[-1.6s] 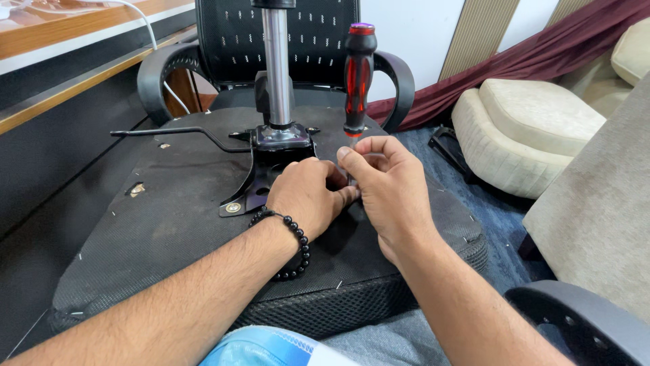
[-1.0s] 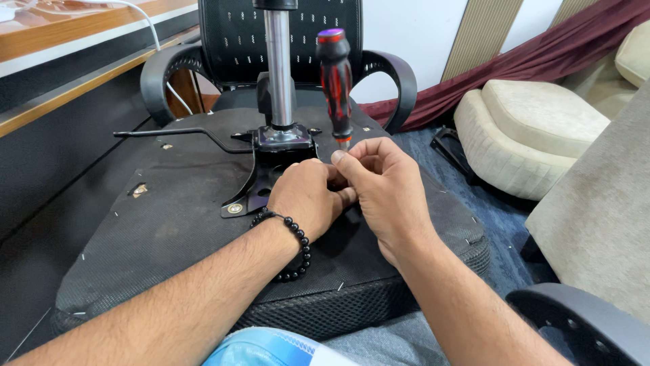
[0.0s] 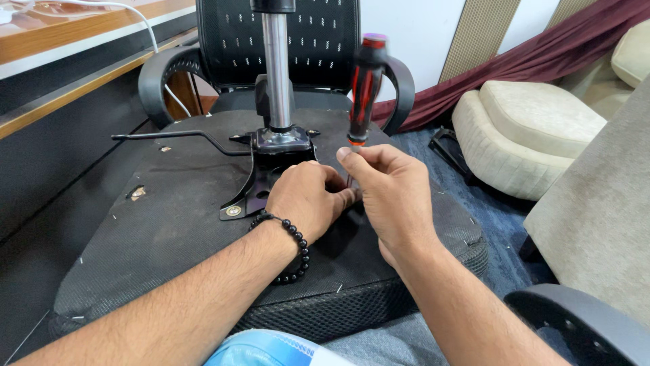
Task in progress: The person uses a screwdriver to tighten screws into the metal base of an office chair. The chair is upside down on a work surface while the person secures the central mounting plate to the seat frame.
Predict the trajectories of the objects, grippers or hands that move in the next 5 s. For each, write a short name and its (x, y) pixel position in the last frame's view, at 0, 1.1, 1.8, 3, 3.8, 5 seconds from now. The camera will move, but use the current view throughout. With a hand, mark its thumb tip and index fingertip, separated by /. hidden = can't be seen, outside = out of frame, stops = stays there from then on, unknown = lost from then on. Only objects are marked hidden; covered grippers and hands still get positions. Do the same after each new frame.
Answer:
red and black screwdriver: (363, 105) (394, 110) (355, 136) (295, 163) (301, 170) (295, 182)
left hand: (355, 194)/(343, 189) (355, 192)/(349, 192) (292, 171)/(278, 153) (303, 175)/(298, 185) (305, 183)/(300, 185) (298, 185)/(297, 186)
right hand: (345, 153)/(343, 158) (363, 141)/(354, 144) (324, 146)/(333, 141) (276, 176)/(316, 132) (283, 172)/(312, 141) (279, 195)/(287, 157)

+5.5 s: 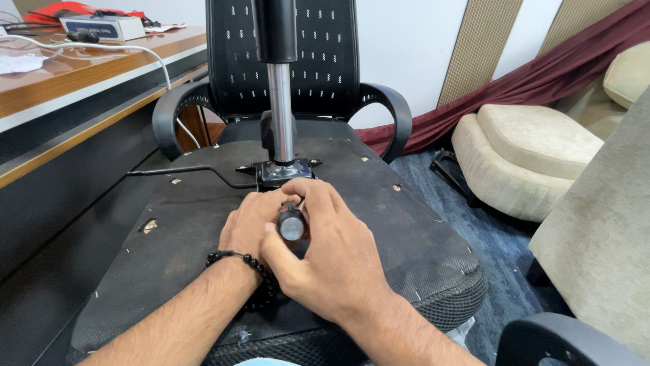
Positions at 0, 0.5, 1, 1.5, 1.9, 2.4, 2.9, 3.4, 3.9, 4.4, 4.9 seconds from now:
red and black screwdriver: (290, 220) (301, 220) (303, 222) (305, 216) (293, 214) (295, 219) (301, 215) (313, 218) (308, 219) (298, 212) (302, 215)
left hand: (304, 207)/(299, 217) (302, 217)/(302, 209) (298, 216)/(301, 207) (299, 218)/(297, 225) (299, 219)/(302, 212) (298, 217)/(298, 217) (302, 213)/(300, 215) (300, 216)/(298, 217) (305, 215)/(309, 183) (306, 214)/(306, 199) (301, 216)/(303, 209)
right hand: (264, 227)/(290, 187) (279, 214)/(305, 215) (286, 231)/(295, 204) (287, 216)/(312, 230) (274, 221)/(308, 205) (276, 225)/(298, 209) (283, 215)/(307, 179) (291, 209)/(313, 196) (279, 209)/(322, 187) (285, 225)/(303, 194) (285, 224)/(315, 221)

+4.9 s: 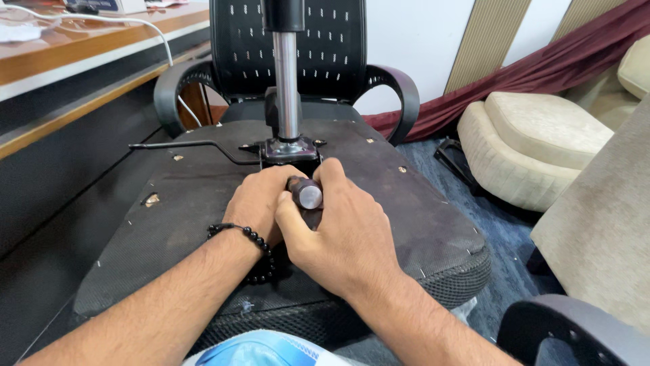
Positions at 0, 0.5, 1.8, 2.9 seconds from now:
left hand: (303, 196)/(305, 189) (308, 203)/(310, 200) (310, 202)/(304, 211) (306, 208)/(311, 200)
right hand: (288, 200)/(318, 199) (280, 193)/(318, 205) (278, 194)/(315, 207) (278, 203)/(322, 214)

